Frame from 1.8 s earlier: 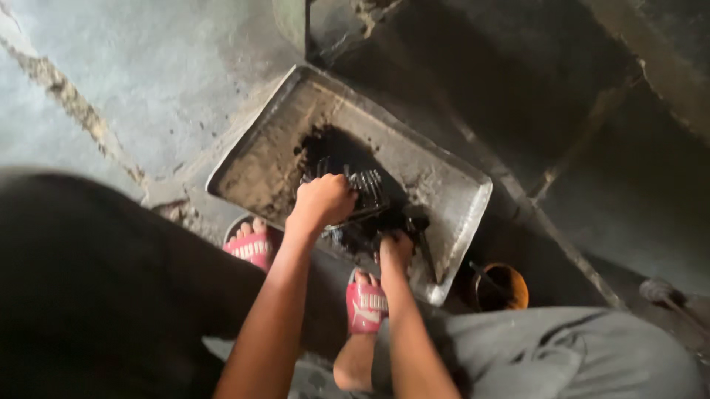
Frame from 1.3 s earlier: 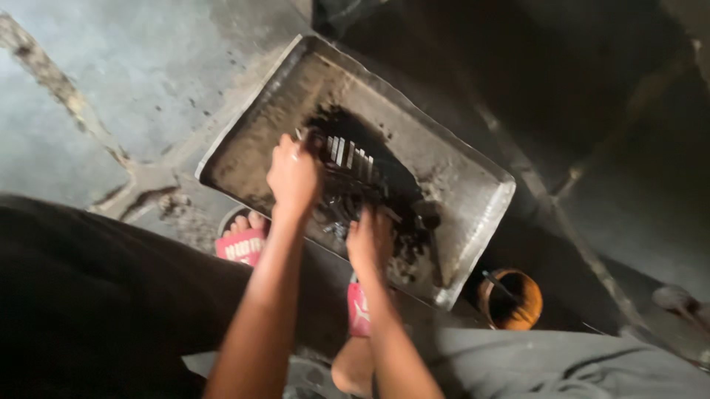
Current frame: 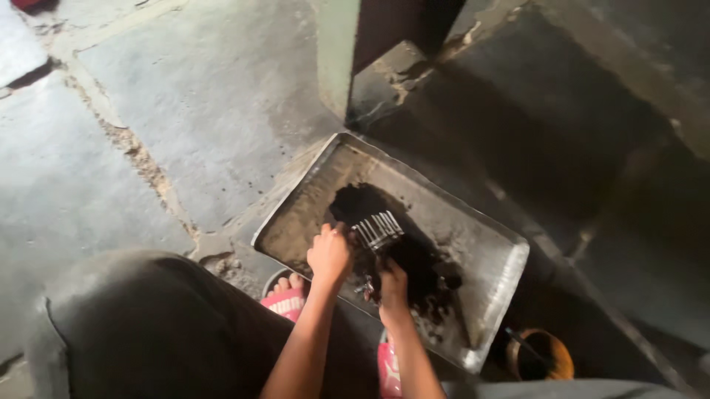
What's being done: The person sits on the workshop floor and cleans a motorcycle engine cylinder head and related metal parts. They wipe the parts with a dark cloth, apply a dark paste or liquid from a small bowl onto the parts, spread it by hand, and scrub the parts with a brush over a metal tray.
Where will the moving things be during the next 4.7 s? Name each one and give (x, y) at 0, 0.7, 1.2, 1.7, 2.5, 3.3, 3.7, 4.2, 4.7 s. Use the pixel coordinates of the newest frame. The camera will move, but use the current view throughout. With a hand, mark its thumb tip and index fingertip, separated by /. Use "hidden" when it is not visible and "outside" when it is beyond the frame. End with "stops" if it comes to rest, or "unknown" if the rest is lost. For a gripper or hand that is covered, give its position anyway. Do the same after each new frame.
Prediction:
finned metal cylinder head: (372, 236) (377, 232) (368, 220) (367, 231) (369, 232) (383, 224) stops
dark cleaning cloth: hidden hidden hidden hidden hidden (398, 296) (410, 255) (412, 245) (412, 250)
left hand: (351, 237)/(342, 228) (380, 256)/(368, 197) (379, 244)/(342, 203) (374, 237)/(335, 214) (372, 236)/(350, 226) (381, 226)/(364, 221) (350, 239)/(352, 237) (356, 224)/(366, 230) (362, 222)/(369, 228)
right hand: (373, 249)/(366, 251) (392, 267)/(409, 248) (382, 272)/(385, 263) (371, 252)/(382, 237) (403, 261)/(413, 251) (397, 264)/(395, 262) (396, 250)/(404, 235) (404, 239)/(409, 226) (400, 245)/(403, 230)

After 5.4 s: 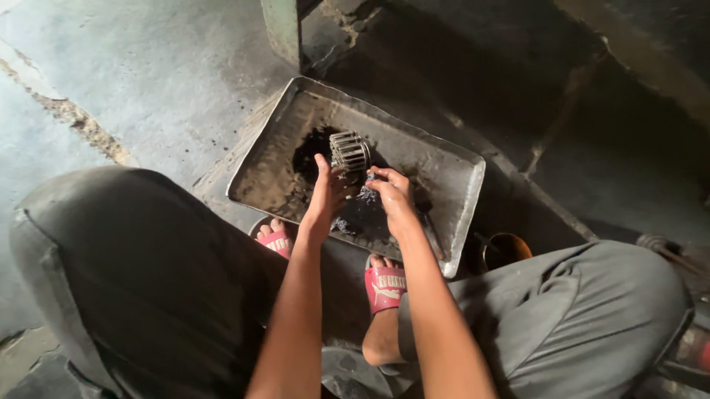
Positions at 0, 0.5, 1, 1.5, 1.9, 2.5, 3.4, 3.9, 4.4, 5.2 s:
finned metal cylinder head: (349, 157) (348, 152) (350, 156) (347, 159) (346, 160) (351, 158) (346, 185) (355, 169) (356, 176) (356, 177)
dark cleaning cloth: (371, 188) (343, 176) (368, 170) (367, 165) (372, 183) (370, 187) (340, 221) (345, 218) (346, 220) (358, 225)
left hand: (318, 157)/(347, 166) (310, 154)/(347, 178) (310, 156)/(355, 176) (314, 159)/(352, 178) (318, 162)/(349, 179) (327, 159)/(352, 177) (346, 191)/(313, 172) (374, 176)/(334, 137) (359, 198)/(334, 157) (359, 201)/(334, 162)
right hand: (361, 171)/(360, 160) (333, 176)/(334, 157) (358, 166)/(355, 152) (359, 164)/(360, 148) (364, 183)/(372, 155) (357, 193)/(370, 162) (330, 216)/(330, 194) (347, 186)/(339, 193) (354, 192)/(347, 190) (356, 217)/(367, 200)

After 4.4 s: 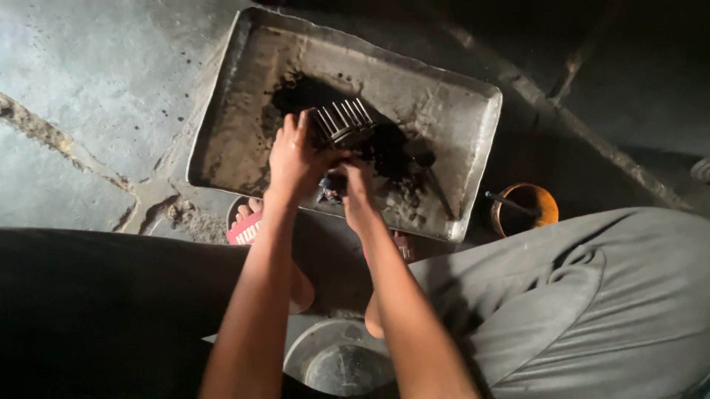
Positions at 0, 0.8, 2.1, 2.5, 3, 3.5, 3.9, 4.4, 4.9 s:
finned metal cylinder head: (339, 126) (339, 129) (333, 125) (337, 126) (320, 139) (326, 132) (329, 134) stops
dark cleaning cloth: (332, 184) (350, 184) (351, 121) (313, 142) (283, 106) (278, 93) (286, 93) (286, 90) (283, 87)
left hand: (347, 153)/(310, 106) (346, 158)/(310, 113) (347, 144)/(301, 112) (329, 142)/(304, 134) (355, 148)/(298, 133) (354, 141)/(298, 135) (358, 148)/(308, 136) (358, 152)/(302, 129) (361, 156)/(306, 131)
right hand: (337, 149)/(329, 148) (346, 175)/(357, 153) (356, 117)/(340, 97) (301, 146)/(295, 126) (280, 114)/(256, 91) (285, 102)/(248, 76) (303, 100)/(257, 75) (307, 96)/(257, 73) (295, 92)/(253, 66)

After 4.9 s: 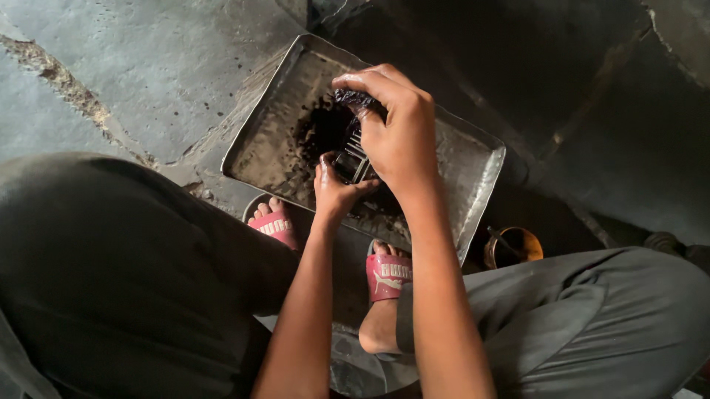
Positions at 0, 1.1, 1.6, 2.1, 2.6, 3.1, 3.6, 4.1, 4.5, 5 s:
dark cleaning cloth: (357, 101) (385, 182) (380, 189) (375, 186) stops
left hand: (380, 179)/(333, 148) (381, 177)/(340, 155) (380, 182)/(339, 150) (374, 164)/(331, 136) (370, 163)/(325, 136) (370, 172)/(328, 145) (373, 165)/(330, 139) (375, 172)/(330, 138) stops
right hand: (364, 107)/(341, 78) (377, 179)/(372, 167) (372, 182)/(367, 161) (369, 180)/(366, 153) (365, 181)/(362, 151) (365, 180)/(360, 157) (365, 181)/(357, 155) (366, 185)/(359, 163) (367, 186)/(365, 159) (368, 184)/(358, 163)

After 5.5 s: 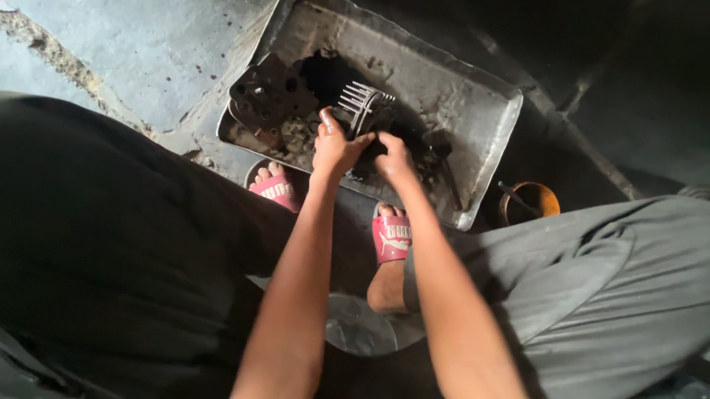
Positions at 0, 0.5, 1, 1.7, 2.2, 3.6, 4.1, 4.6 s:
finned metal cylinder head: (364, 111) (363, 111) (366, 109) (365, 109) (362, 110) (367, 129) stops
dark cleaning cloth: (376, 150) (375, 148) (374, 150) (373, 150) (376, 143) hidden (377, 184) (369, 181)
left hand: (382, 130)/(330, 97) (381, 130)/(331, 96) (380, 127)/(328, 99) (380, 128)/(329, 95) (374, 125)/(322, 102) (356, 130)/(332, 127) (348, 131)/(326, 129) (340, 140)/(331, 133)
right hand: (374, 148)/(369, 118) (378, 150)/(377, 118) (371, 147)/(368, 116) (369, 147)/(365, 123) (369, 141)/(361, 118) (370, 150)/(365, 135) (365, 158)/(372, 125) (367, 151)/(370, 131)

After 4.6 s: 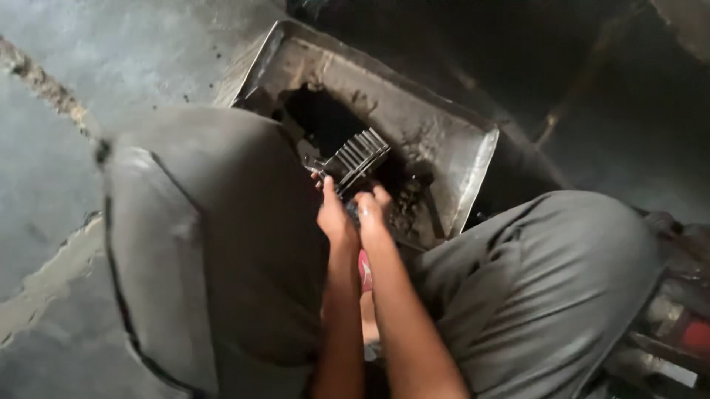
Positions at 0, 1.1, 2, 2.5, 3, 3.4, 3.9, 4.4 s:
dark cleaning cloth: (354, 209) hidden (377, 205) (402, 168) (347, 153) (354, 145) (378, 180) (377, 178)
left hand: (326, 170)/(317, 162) (370, 176)/(346, 133) (369, 182)/(340, 129) (358, 180)/(321, 160) (356, 177)/(326, 151) (338, 161)/(330, 151) (339, 167)/(320, 157) (340, 164)/(324, 154)
right hand: (352, 181)/(355, 162) (378, 167)/(372, 156) (359, 204)/(386, 174) (394, 157)/(409, 144) (349, 151)/(336, 151) (363, 140)/(354, 132) (375, 176)/(363, 161) (377, 176)/(366, 160)

